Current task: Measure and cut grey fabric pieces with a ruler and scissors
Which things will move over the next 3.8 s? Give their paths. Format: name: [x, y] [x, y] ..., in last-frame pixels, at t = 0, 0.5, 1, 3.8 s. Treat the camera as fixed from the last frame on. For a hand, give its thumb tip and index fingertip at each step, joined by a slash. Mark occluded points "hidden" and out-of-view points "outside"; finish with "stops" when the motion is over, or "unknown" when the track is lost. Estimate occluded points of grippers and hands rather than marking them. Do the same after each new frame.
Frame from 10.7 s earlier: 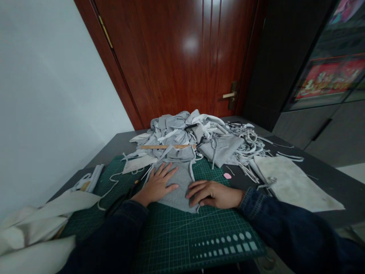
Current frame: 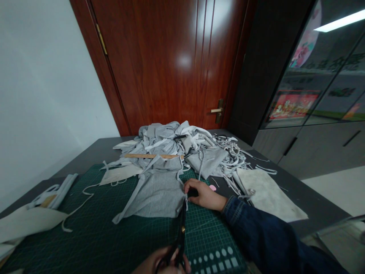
right hand: [190, 200]/[186, 195] [192, 199]/[186, 195] [193, 198]/[186, 192] [171, 178]/[166, 170]

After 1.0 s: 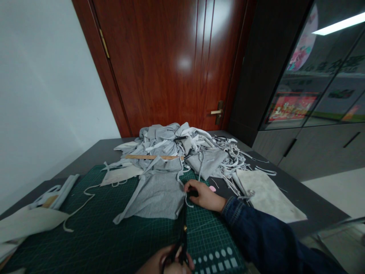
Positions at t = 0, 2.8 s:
right hand: [193, 199]/[186, 193] [171, 179]/[167, 171]

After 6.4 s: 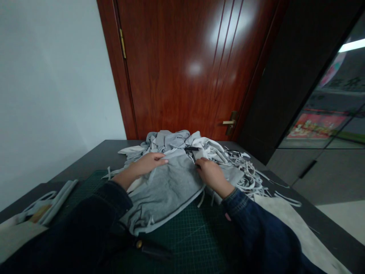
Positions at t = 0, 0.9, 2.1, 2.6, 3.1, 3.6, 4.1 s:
left hand: [170, 161]/[168, 164] [153, 226]/[162, 202] [154, 231]/[162, 202] [150, 231]/[162, 202] [168, 215]/[176, 199] [175, 233]/[176, 198] [171, 232]/[174, 196]
right hand: [198, 169]/[195, 167] [183, 213]/[180, 216] [172, 234]/[169, 240] [179, 237]/[165, 231] [171, 229]/[170, 226] [177, 237]/[174, 229] [183, 239]/[174, 237]

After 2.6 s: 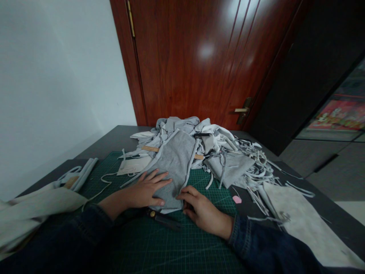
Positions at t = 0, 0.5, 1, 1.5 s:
left hand: [160, 204]/[171, 182] [177, 193]/[184, 180] [183, 208]/[184, 180] [179, 207]/[182, 177]
right hand: [187, 211]/[175, 204] [180, 204]/[179, 202] [185, 210]/[182, 204] [191, 213]/[182, 210]

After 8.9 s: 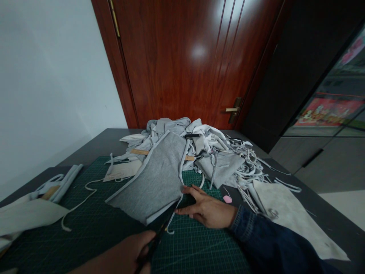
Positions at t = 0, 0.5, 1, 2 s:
black tailor scissors: hidden [162, 230] [163, 228] [166, 224]

